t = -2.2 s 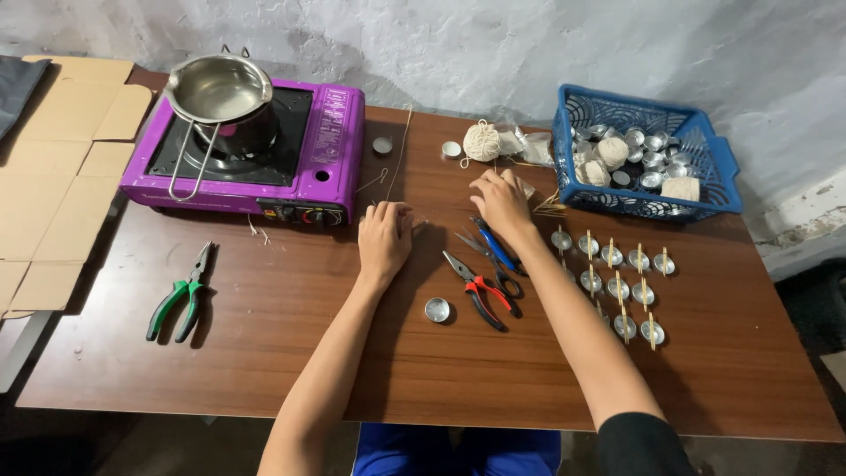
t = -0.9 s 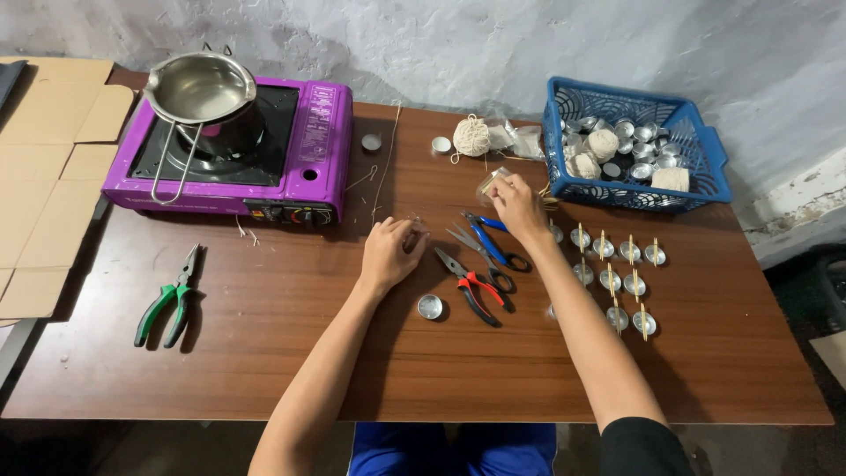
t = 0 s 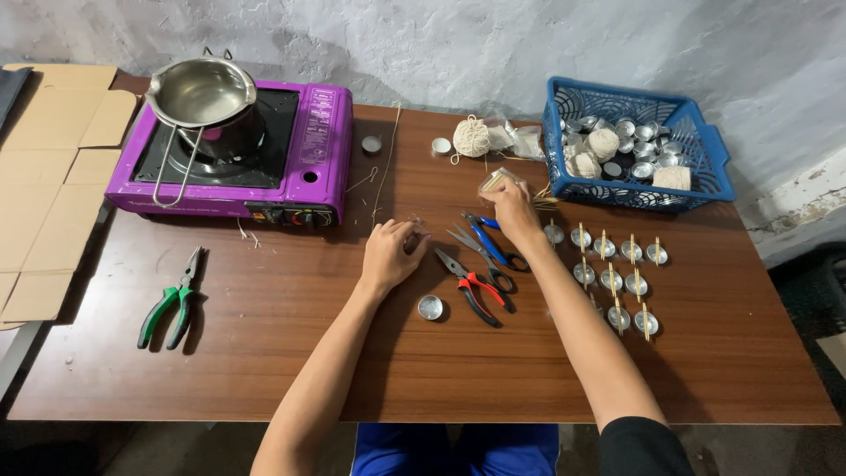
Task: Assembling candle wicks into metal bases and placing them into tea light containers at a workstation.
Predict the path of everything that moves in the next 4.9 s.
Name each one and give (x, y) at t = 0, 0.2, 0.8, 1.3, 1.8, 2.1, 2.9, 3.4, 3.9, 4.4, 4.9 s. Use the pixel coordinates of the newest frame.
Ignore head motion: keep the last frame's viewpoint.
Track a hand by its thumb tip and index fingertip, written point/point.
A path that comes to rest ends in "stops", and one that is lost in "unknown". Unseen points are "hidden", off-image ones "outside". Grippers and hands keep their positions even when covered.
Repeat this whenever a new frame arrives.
pair of wooden toothpicks: hidden hidden hidden hidden hidden hidden (496, 190) (452, 234) stops
left hand: (427, 241)/(423, 235) (426, 241)/(422, 236) (427, 241)/(423, 236) (426, 241)/(422, 235) (426, 240)/(422, 236) (427, 240)/(423, 236) (426, 238)/(424, 233) (453, 239)/(452, 233) stops
right hand: (495, 202)/(482, 196) (498, 202)/(482, 192) (496, 203)/(481, 196) (491, 198)/(485, 195) (491, 203)/(484, 197) (487, 207)/(483, 202) (482, 203)/(481, 201) (451, 241)/(449, 234) (455, 245)/(454, 237) stops

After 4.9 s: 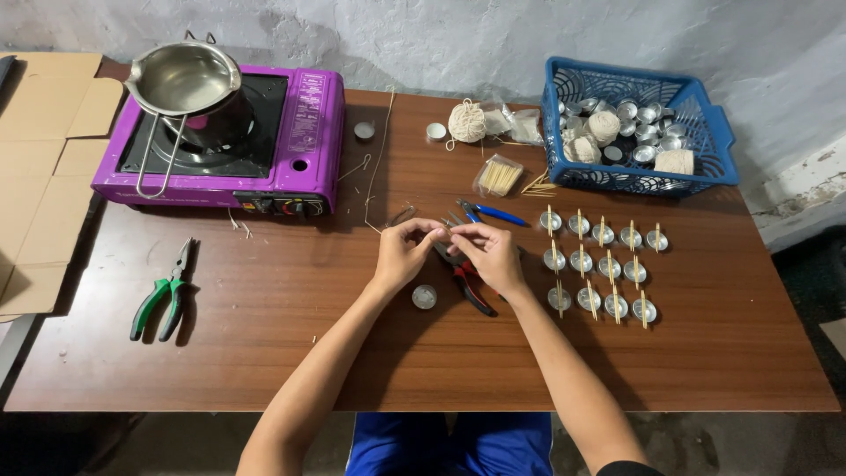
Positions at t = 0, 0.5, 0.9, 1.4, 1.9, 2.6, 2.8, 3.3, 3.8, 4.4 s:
pair of wooden toothpicks: (448, 229) (450, 229) (451, 229) (450, 228) (446, 234) (448, 234) (449, 232) (446, 242) (448, 242) (437, 246)
left hand: (445, 230)/(443, 224) (449, 238)/(446, 232) (447, 236)/(448, 229) (448, 237)/(446, 234) (437, 237)/(431, 242) (448, 241)/(438, 244) (443, 246)/(433, 250) (437, 232)/(422, 236) (448, 244)/(445, 238) (435, 237)/(442, 240)
right hand: (453, 237)/(449, 228) (459, 238)/(453, 227) (459, 234)/(452, 227) (459, 233)/(452, 224) (460, 236)/(450, 232) (460, 235)/(453, 234) (461, 235)/(454, 232) (458, 246)/(452, 248) (455, 247)/(450, 245) (448, 247)/(444, 246)

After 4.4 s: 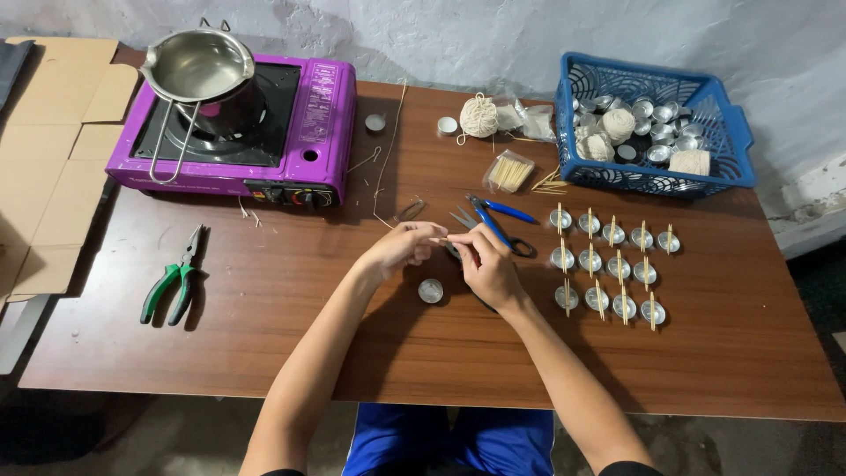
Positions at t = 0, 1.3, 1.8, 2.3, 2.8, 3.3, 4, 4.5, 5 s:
red and black needle-nose pliers: (467, 267) (467, 267) (467, 267) (467, 267) (470, 265) (486, 249) (474, 247) stops
pair of wooden toothpicks: (444, 239) (458, 227) (461, 226) (460, 224) (438, 208) (443, 211) (446, 218) stops
left hand: (442, 231)/(449, 234) (457, 230)/(458, 226) (458, 227)/(456, 222) (464, 228)/(462, 223) (439, 211)/(440, 207) (438, 216)/(436, 201) (448, 222)/(438, 211) (453, 218)/(454, 215) (450, 218)/(451, 218)
right hand: (455, 241)/(451, 240) (468, 231)/(462, 226) (464, 233)/(465, 225) (462, 232)/(464, 220) (473, 293)/(491, 280) (496, 266)/(498, 269) (476, 261)/(484, 274) (479, 256)/(481, 266) (476, 257)/(477, 267)

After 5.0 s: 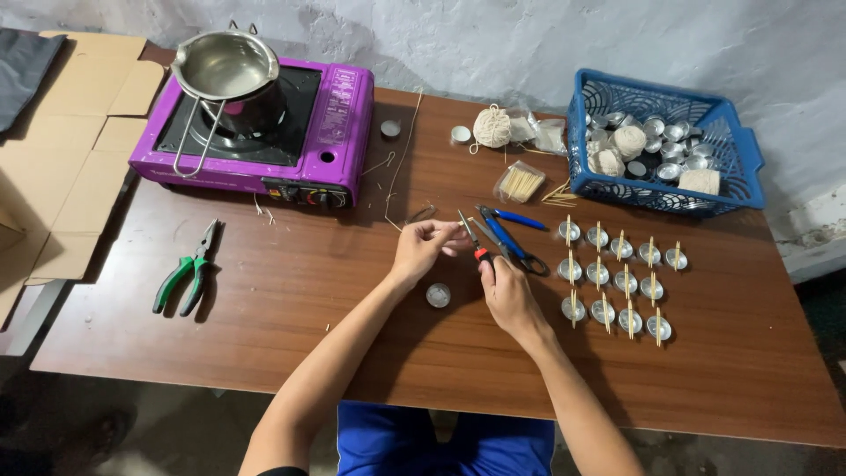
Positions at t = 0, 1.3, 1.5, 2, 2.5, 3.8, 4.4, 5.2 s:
red and black needle-nose pliers: (481, 253) (481, 252) (483, 252) (483, 247) (476, 263) (474, 273) stops
blue wire cutters: (498, 221) (498, 221) (498, 221) (498, 221) (498, 221) (500, 218) (494, 234) (475, 242)
pair of wooden toothpicks: (457, 225) (459, 225) (460, 225) (456, 216) (449, 210) (454, 212) stops
left hand: (461, 225)/(461, 225) (461, 225)/(462, 223) (464, 226)/(464, 223) (453, 220)/(457, 221) (442, 212)/(451, 222) (449, 218)/(450, 216) stops
right hand: (484, 265)/(484, 275) (483, 264)/(487, 272) (485, 263)/(487, 273) (486, 260)/(488, 274) (469, 277)/(487, 281) (499, 234)/(520, 209) (517, 229)/(476, 246) (495, 238)/(457, 262)

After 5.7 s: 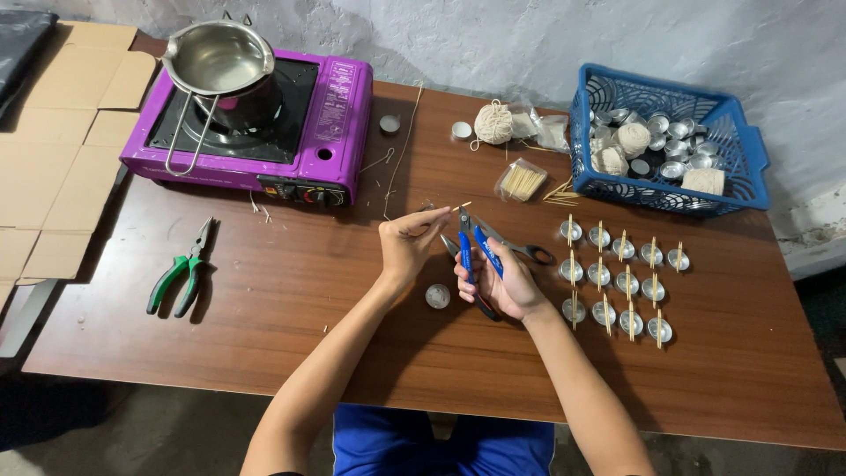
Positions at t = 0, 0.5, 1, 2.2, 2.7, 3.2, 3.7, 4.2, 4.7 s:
blue wire cutters: (473, 242) (471, 242) (473, 239) (507, 218) stops
pair of wooden toothpicks: (457, 208) (457, 207) (457, 209) (468, 235) (473, 240) (481, 231) (483, 229) (489, 227) (480, 228)
left hand: (448, 219)/(451, 210) (449, 219)/(449, 209) (450, 218)/(451, 210) (467, 240)/(470, 233) (442, 223)/(442, 214) (395, 200)/(391, 197) (397, 188)/(394, 187) (457, 221)/(457, 213) (467, 232)/(457, 220)
right hand: (490, 238)/(456, 260) (485, 239)/(453, 259) (489, 236)/(461, 257) (477, 235)/(477, 231) (486, 235)/(486, 237) (495, 231)/(495, 224) (493, 235)/(496, 226) (499, 233)/(501, 225) (490, 238)/(488, 235)

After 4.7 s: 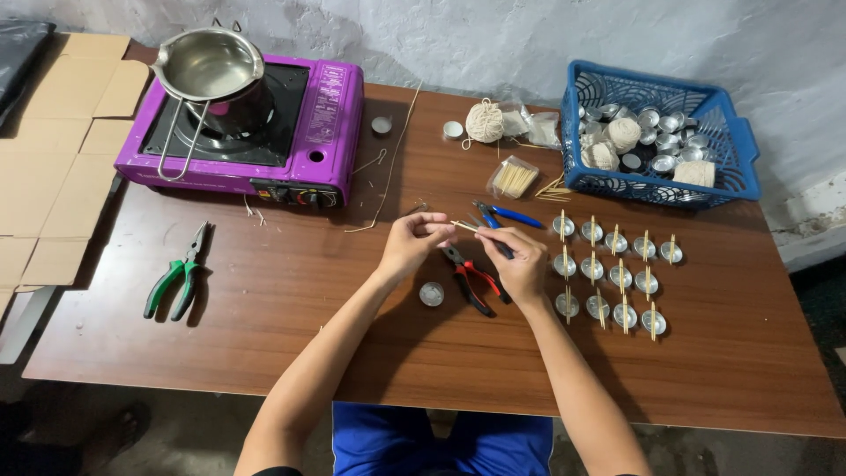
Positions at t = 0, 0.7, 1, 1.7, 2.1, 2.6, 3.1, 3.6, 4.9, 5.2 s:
left hand: (456, 230)/(447, 219) (454, 230)/(442, 216) (463, 239)/(446, 219) (466, 231)/(462, 229) (468, 242)/(461, 222) (469, 239)/(462, 222) (462, 230)/(460, 230) (461, 230)/(456, 224) (458, 238)/(458, 231) (457, 239)/(458, 232)

